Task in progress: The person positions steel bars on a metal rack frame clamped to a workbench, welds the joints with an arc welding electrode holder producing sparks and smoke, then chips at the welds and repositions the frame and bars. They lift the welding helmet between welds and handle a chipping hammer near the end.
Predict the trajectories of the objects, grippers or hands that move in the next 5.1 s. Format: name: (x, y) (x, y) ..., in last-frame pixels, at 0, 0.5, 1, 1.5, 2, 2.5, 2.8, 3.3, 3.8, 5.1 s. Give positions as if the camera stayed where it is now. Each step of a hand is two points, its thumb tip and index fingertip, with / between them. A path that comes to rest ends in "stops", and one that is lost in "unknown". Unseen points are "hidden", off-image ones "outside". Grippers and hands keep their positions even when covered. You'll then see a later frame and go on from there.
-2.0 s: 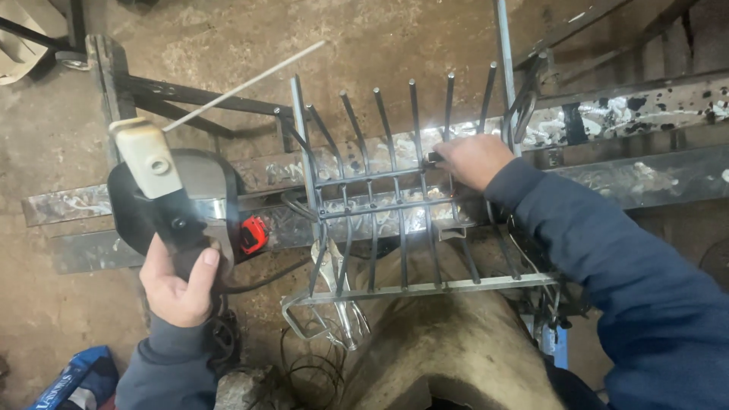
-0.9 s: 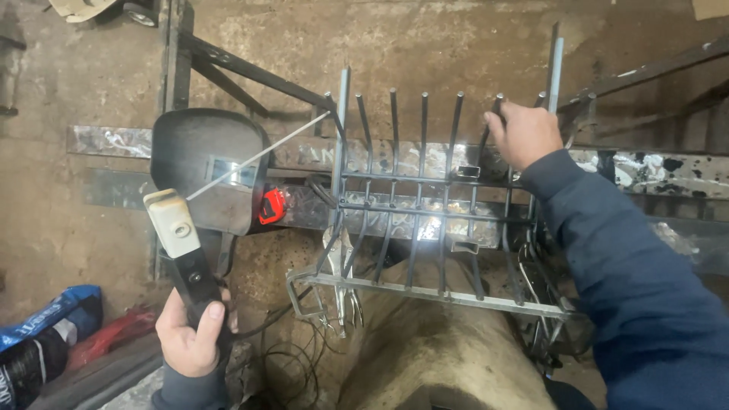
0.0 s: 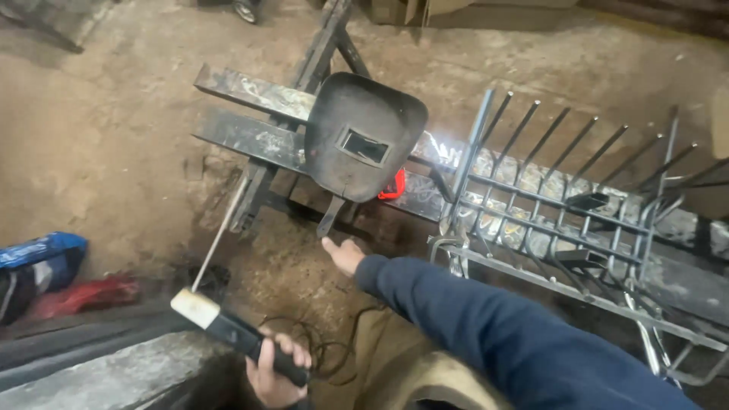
electrode holder with welding rod: (233, 334) (219, 329) (464, 241) (625, 280) (651, 266) (654, 266) (602, 236) (639, 263) (635, 259) hidden
handheld welding shield: (362, 137) (374, 116) outside outside outside outside (721, 353) outside outside (714, 349)
left hand: (267, 348)/(267, 334) (229, 341)/(251, 322) (398, 263)/(403, 247) (525, 268)/(527, 242) (548, 264)/(548, 240) (552, 262)/(552, 238) (524, 251)/(534, 235) (542, 260)/(545, 236) (540, 255)/(545, 234) (510, 242)/(517, 232)
right hand: (324, 243)/(339, 250) (330, 208)/(329, 210) (701, 340)/(683, 361) outside outside outside (595, 402)/(588, 390) outside (595, 406)/(580, 396) (597, 402)/(592, 383)

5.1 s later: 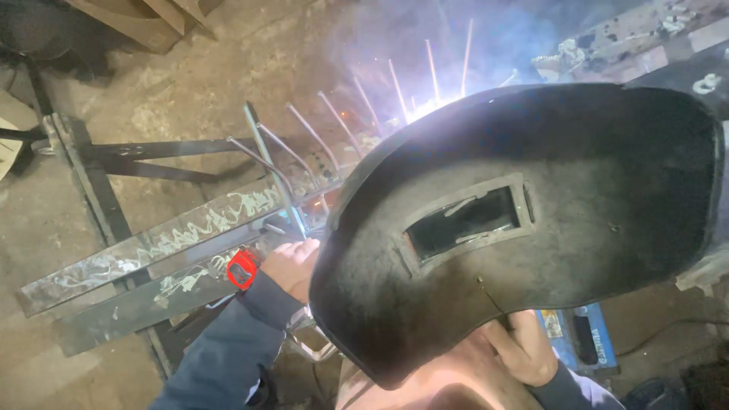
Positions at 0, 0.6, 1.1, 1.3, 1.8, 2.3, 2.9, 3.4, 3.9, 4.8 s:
electrode holder with welding rod: hidden hidden hidden hidden (158, 381) (158, 305) (179, 285) (196, 269) stops
handheld welding shield: (501, 216) (497, 217) (495, 218) (495, 217) (557, 209) (367, 199) (133, 341) (103, 298) (111, 311) (111, 311)
small rectangular steel tube spacer: (440, 220) (440, 220) (440, 220) (440, 220) (440, 220) (440, 220) (440, 220) (440, 220) (440, 220) (469, 217)
left hand: (325, 270)/(325, 251) (325, 267)/(326, 251) (323, 266)/(325, 249) (327, 269)/(329, 247) (234, 364)/(214, 346) (202, 298)/(191, 304) (157, 400)/(158, 387) (101, 350)/(105, 341) (284, 278)/(270, 265) (463, 219)/(454, 214)
right hand: (486, 320)/(477, 301) (487, 322)/(475, 304) (486, 321)/(476, 303) (487, 321)/(479, 299) (510, 292)/(502, 284) (427, 341)/(430, 318) outside/(272, 363) (460, 360)/(471, 340) (515, 320)/(521, 307) (513, 268)/(511, 245)

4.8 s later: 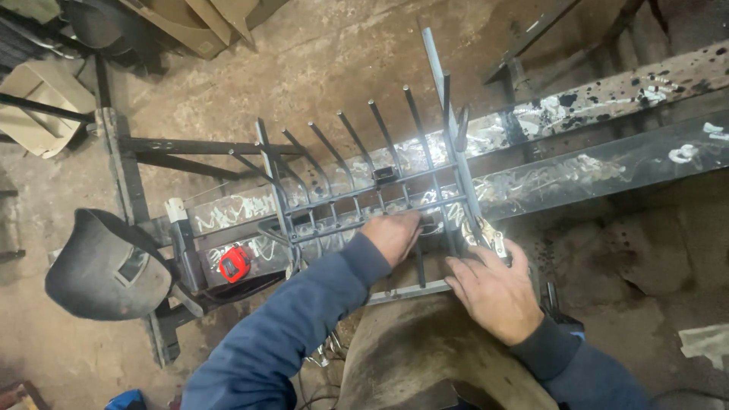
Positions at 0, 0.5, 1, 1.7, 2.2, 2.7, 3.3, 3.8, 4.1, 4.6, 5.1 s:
small rectangular steel tube spacer: (385, 174) (385, 174) hidden hidden hidden (394, 173) (411, 164) (417, 164) stops
left hand: (419, 229)/(412, 224) (422, 228)/(422, 220) (416, 147)/(394, 120) (420, 106)/(411, 91) (413, 111)/(403, 97) (380, 172)/(379, 170) (411, 165)/(408, 165) (429, 151)/(409, 144) (431, 116)/(409, 96) (425, 117)/(416, 99) (425, 119)/(415, 99)

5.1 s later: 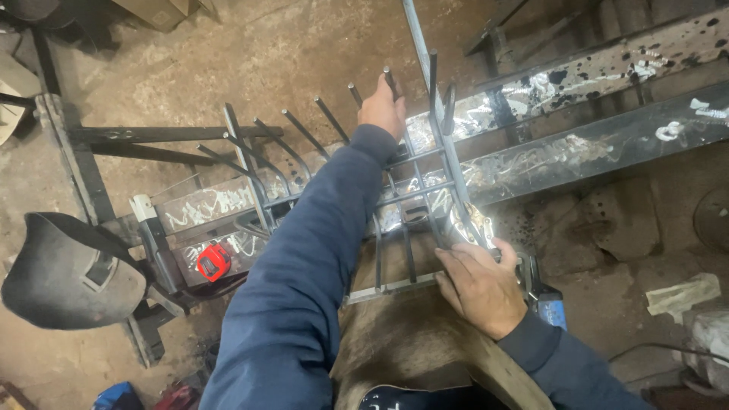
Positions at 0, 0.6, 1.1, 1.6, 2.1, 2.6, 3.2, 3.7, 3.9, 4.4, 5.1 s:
left hand: (403, 100)/(391, 78) (400, 99)/(391, 76) (402, 99)/(386, 72) (405, 102)/(386, 83) (417, 221)/(416, 210) (420, 227)/(414, 220) (400, 125)/(379, 116) (379, 149)/(362, 155) (388, 134)/(368, 112) (404, 96)/(389, 78) (403, 94)/(386, 76)

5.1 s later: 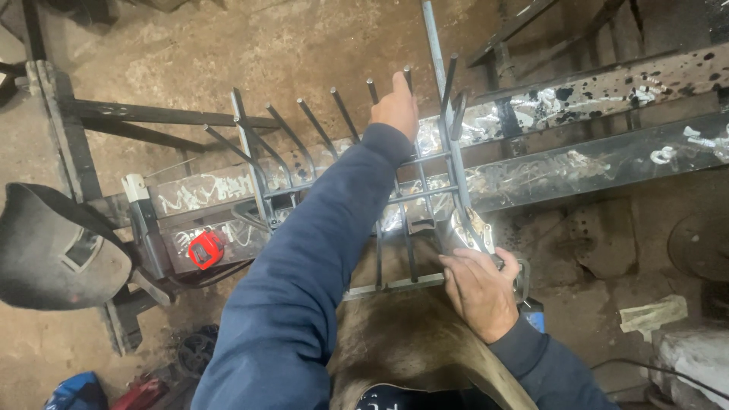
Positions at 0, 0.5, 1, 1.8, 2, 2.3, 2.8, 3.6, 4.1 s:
electrode holder with welding rod: (145, 221) (145, 221) (145, 221) (145, 221) (145, 221) (145, 221) (128, 245) (90, 281) (226, 246)
left hand: (413, 97)/(399, 77) (409, 115)/(390, 95) (375, 155)/(359, 149) (260, 209)/(249, 209) (180, 241)/(166, 247) (99, 326)/(103, 339) (156, 272)/(144, 280) (149, 292)/(125, 300) (211, 295)/(186, 256)
right hand: (449, 273)/(443, 258) (449, 273)/(444, 260) (448, 274)/(443, 262) (446, 273)/(441, 262) (447, 275)/(442, 263) (463, 270)/(460, 260) (456, 270)/(450, 255) (445, 279)/(441, 267) (449, 282)/(444, 271)

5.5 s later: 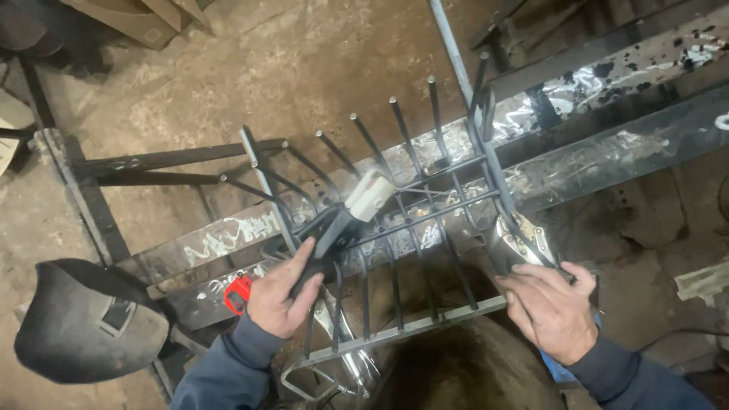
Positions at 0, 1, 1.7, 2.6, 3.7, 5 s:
electrode holder with welding rod: (339, 228) (348, 220) (357, 215) (349, 214) (351, 208) (340, 216)
left hand: (318, 279)/(307, 239) (331, 267)/(324, 228) (331, 265)/(323, 227) (332, 263)/(325, 225) stops

